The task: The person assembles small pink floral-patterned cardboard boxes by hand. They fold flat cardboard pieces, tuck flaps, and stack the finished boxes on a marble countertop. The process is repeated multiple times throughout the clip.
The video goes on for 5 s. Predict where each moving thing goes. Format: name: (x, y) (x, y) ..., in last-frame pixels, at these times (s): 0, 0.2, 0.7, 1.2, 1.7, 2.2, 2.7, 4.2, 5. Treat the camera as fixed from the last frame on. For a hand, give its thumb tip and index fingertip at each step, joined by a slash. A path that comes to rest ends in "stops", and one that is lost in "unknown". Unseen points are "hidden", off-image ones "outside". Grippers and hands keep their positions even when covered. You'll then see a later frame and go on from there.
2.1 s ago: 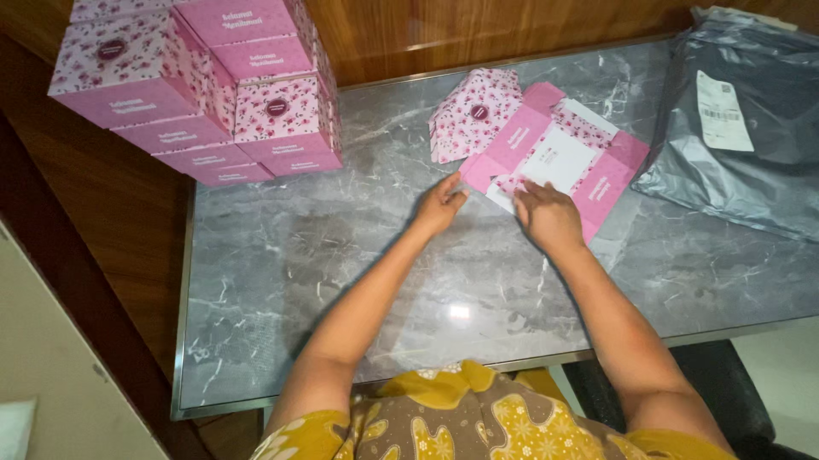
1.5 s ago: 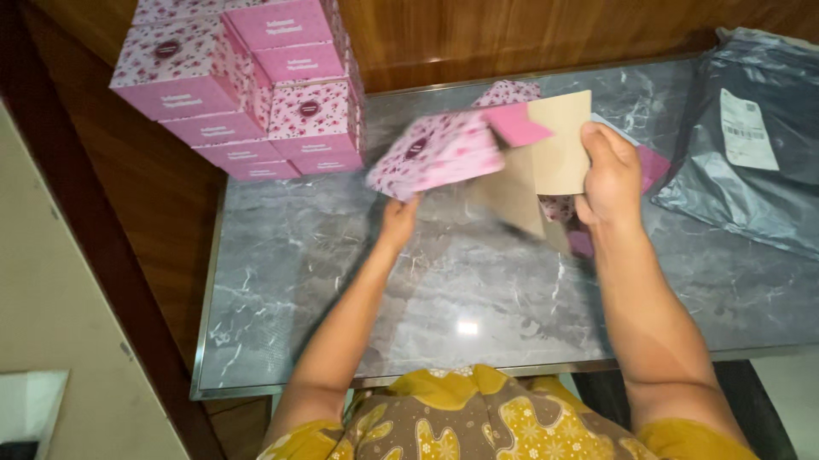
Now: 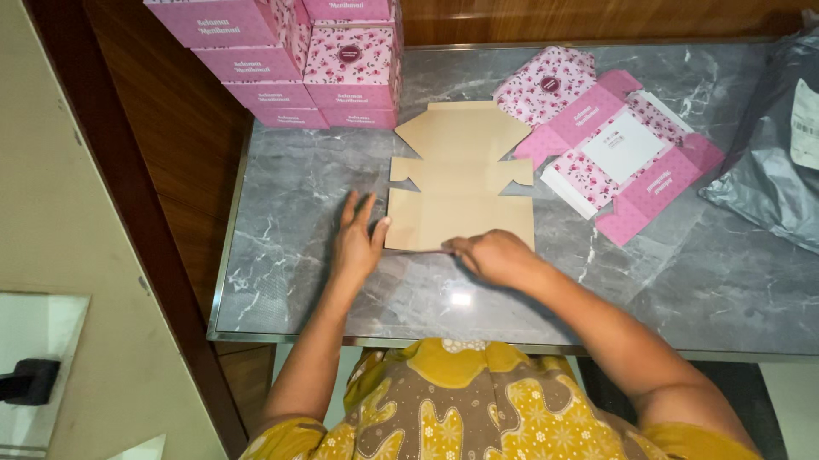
pink floral cardboard box: (461, 176) (476, 176) (475, 174) (483, 176) (477, 191) (478, 203) (458, 211) (469, 240) (474, 248)
left hand: (386, 219)/(370, 192) (416, 234)/(418, 214) (452, 281)/(441, 226) (400, 222)/(387, 193) (448, 252)/(450, 216) (475, 290)/(464, 245) (367, 194)/(356, 183) (462, 186)/(453, 178) (450, 186)/(451, 185)
right hand: (461, 258)/(452, 249) (460, 240)/(453, 219) (471, 248)/(471, 216) (530, 245)/(571, 209) (523, 238)/(522, 197) (538, 216)/(557, 194) (549, 182)/(542, 174) (483, 187)/(496, 177) (493, 165)/(485, 138)

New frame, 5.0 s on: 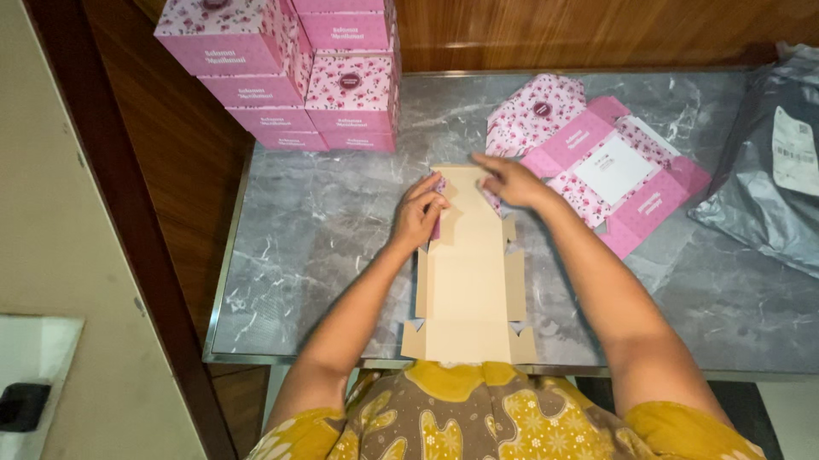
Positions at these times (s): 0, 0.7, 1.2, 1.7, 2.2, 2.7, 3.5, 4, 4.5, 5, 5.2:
pink floral cardboard box: (467, 262) (422, 216) (402, 210) (411, 219) (415, 215) (412, 217) (426, 227) (417, 246) (418, 229) (432, 205) (486, 199)
left hand: (444, 202)/(445, 200) (370, 240)/(364, 234) (394, 258)/(386, 243) (433, 251)/(434, 246) (438, 254)/(450, 245) (443, 254)/(457, 242) (441, 268)/(457, 258) (427, 217)/(448, 219) (440, 220)/(455, 218) (482, 236)/(495, 231) (494, 261)/(502, 257)
right hand: (485, 181)/(477, 156) (563, 241)/(565, 215) (502, 260)/(494, 243) (485, 247)/(484, 239) (486, 240)/(490, 235) (481, 243)/(480, 233) (505, 202)/(504, 187) (500, 229)/(493, 223) (498, 238)/(492, 232) (502, 260)/(498, 243) (533, 236)/(530, 220)

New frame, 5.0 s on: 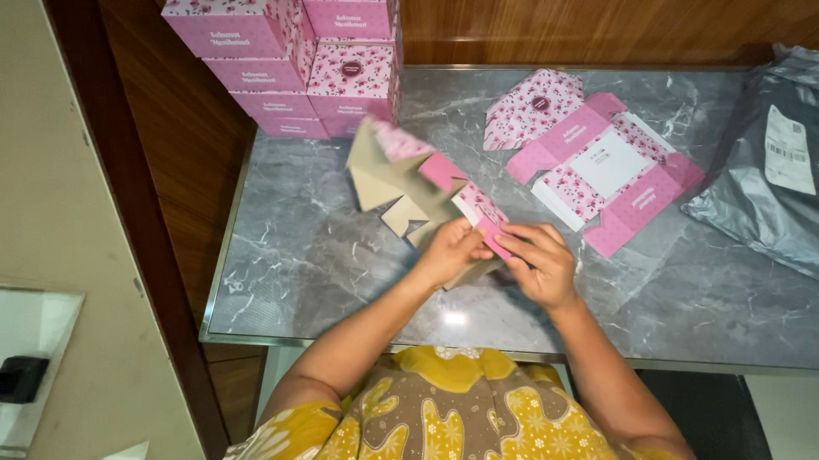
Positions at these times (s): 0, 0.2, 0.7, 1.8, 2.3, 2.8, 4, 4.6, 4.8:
pink floral cardboard box: (435, 198) (490, 193) (515, 214) (497, 195) (527, 178) (479, 193) (484, 201) (519, 168) (493, 183)
left hand: (484, 230)/(497, 226) (495, 256)/(504, 252) (471, 231)/(488, 200) (487, 231)/(496, 203) (465, 197)/(476, 172) (445, 196)/(461, 186) (464, 212)/(483, 202) (484, 268)/(494, 259) (431, 246)/(431, 256)
right hand: (504, 255)/(501, 237) (536, 231)/(534, 215) (544, 216)/(549, 211) (505, 230)/(507, 218) (506, 228)/(509, 197) (486, 233)/(502, 196) (502, 208)/(506, 219) (482, 195)/(488, 186) (489, 227)/(487, 216)

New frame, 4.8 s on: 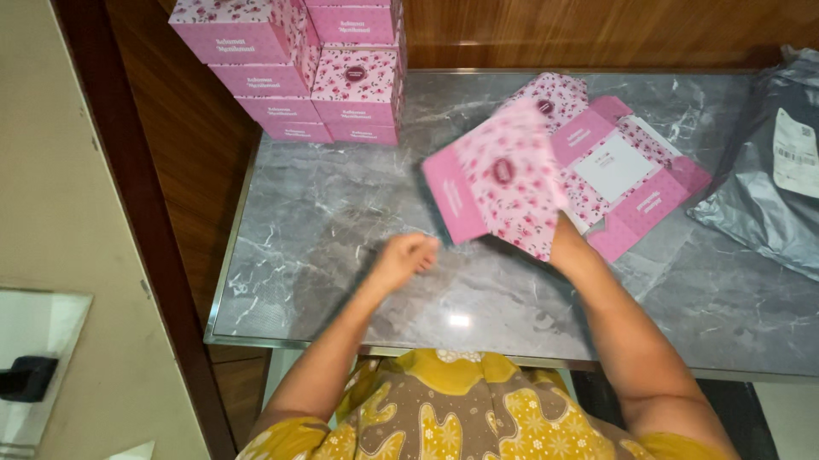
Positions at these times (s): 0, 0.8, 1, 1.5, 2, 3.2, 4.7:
pink floral cardboard box: (496, 181) (470, 231) (468, 229) (466, 230) (465, 230) (477, 229) (448, 213)
left hand: (434, 244)/(433, 254) (432, 243)/(424, 202) (429, 233)/(411, 203) (430, 233)/(423, 208) (428, 229)/(427, 238) (440, 238)/(429, 210) (418, 239)/(406, 182)
right hand: (492, 226)/(490, 214) (538, 214)/(524, 200) (559, 215)/(542, 196) (503, 233)/(515, 204) (497, 234)/(509, 204) (511, 236)/(526, 209) (483, 242)/(503, 208)

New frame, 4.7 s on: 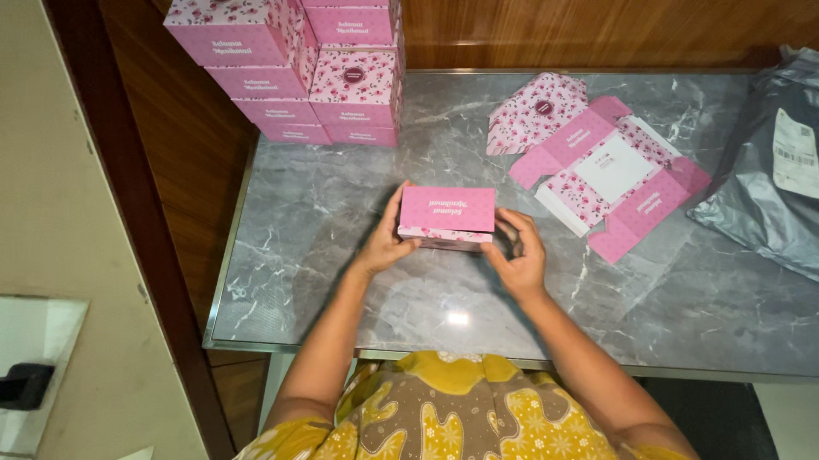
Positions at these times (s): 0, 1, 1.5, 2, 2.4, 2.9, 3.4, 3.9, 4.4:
pink floral cardboard box: (448, 216) (453, 224) (426, 214) (427, 95) (402, 89) (388, 70) (351, 53) stops
pink floral cardboard box: (595, 157) (595, 157) (595, 157) (595, 157) (595, 157) (595, 157) (595, 157) (613, 163) (628, 139)
left hand: (418, 242)/(406, 185) (416, 222)/(414, 191) (394, 188)/(392, 169) (374, 155)/(353, 124) (406, 155)/(381, 114) (404, 147)/(380, 107) (456, 195)/(443, 155) (505, 224)/(498, 186) (492, 212)/(488, 182)
right hand: (483, 244)/(503, 211) (489, 227)/(496, 200) (469, 235)/(488, 185) (467, 107)/(464, 103) (449, 89)/(443, 96) (441, 74)/(436, 73) (515, 199)/(528, 158) (563, 235)/(584, 200) (635, 171)/(631, 173)

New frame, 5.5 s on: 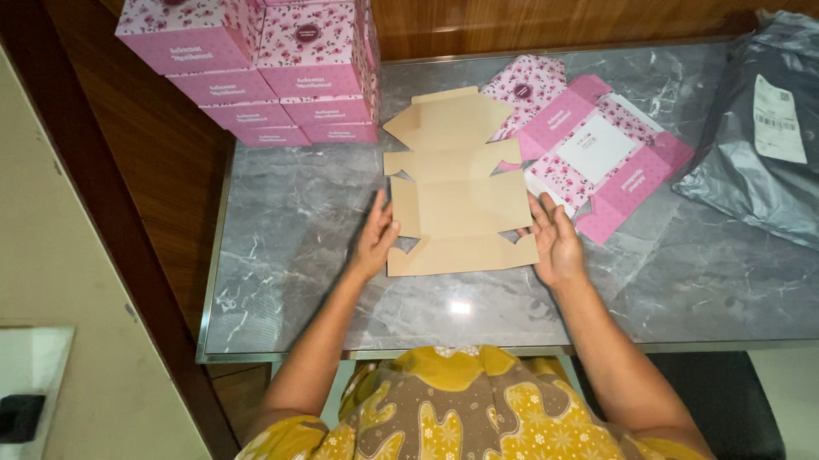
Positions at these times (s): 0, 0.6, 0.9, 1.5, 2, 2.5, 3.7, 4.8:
pink floral cardboard box: (456, 185) (442, 193) (438, 189) (428, 202) (452, 221) (442, 232) (448, 246) (443, 229)
left hand: (397, 224)/(381, 191) (430, 248)/(427, 204) (383, 233)/(378, 199) (451, 224)/(444, 188) (475, 268)/(468, 220) (378, 198)/(359, 186) (443, 178)/(435, 153) (411, 169)/(428, 150)
right hand: (562, 207)/(541, 194) (436, 267)/(440, 215) (430, 266)/(444, 213) (452, 261)/(450, 232) (513, 198)/(536, 177) (464, 213)/(462, 189) (468, 200)/(467, 166) (487, 147)/(478, 118)

